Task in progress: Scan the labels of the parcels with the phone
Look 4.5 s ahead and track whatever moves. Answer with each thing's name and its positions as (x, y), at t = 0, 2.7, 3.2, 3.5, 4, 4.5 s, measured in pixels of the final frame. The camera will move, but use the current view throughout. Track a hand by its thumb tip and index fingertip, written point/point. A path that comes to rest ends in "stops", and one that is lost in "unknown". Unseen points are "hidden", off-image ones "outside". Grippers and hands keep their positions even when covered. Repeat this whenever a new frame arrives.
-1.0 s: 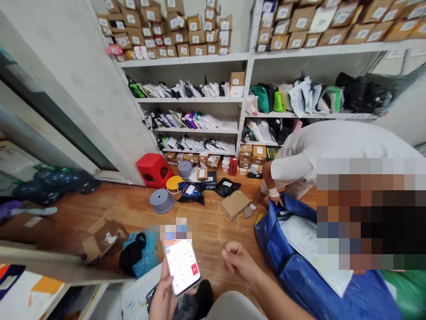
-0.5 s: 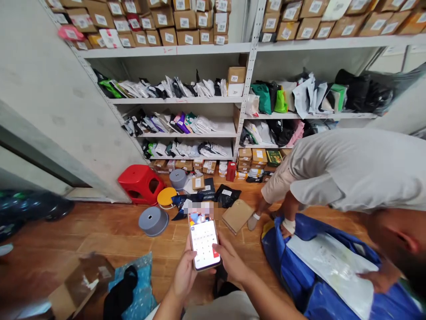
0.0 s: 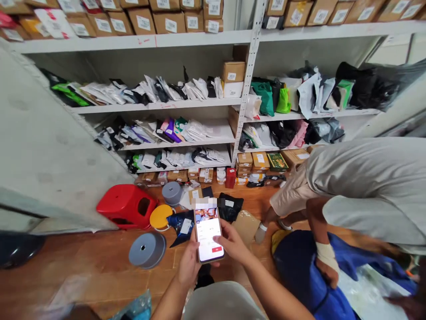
smartphone: (208, 231) hidden hidden (328, 121) (383, 114) (410, 115)
dark green printed box: (278, 162) hidden hidden hidden (332, 122) (353, 118)

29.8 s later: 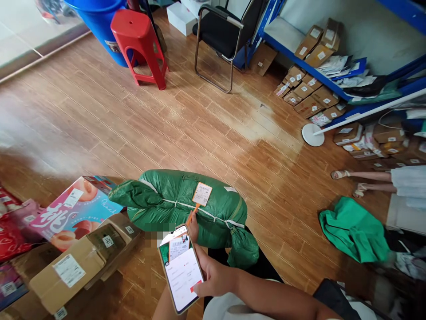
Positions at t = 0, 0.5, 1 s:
smartphone: (182, 269) (208, 278) (252, 251)
right hand: (195, 301)/(180, 250) (231, 285)/(199, 253) (252, 241)/(239, 240)

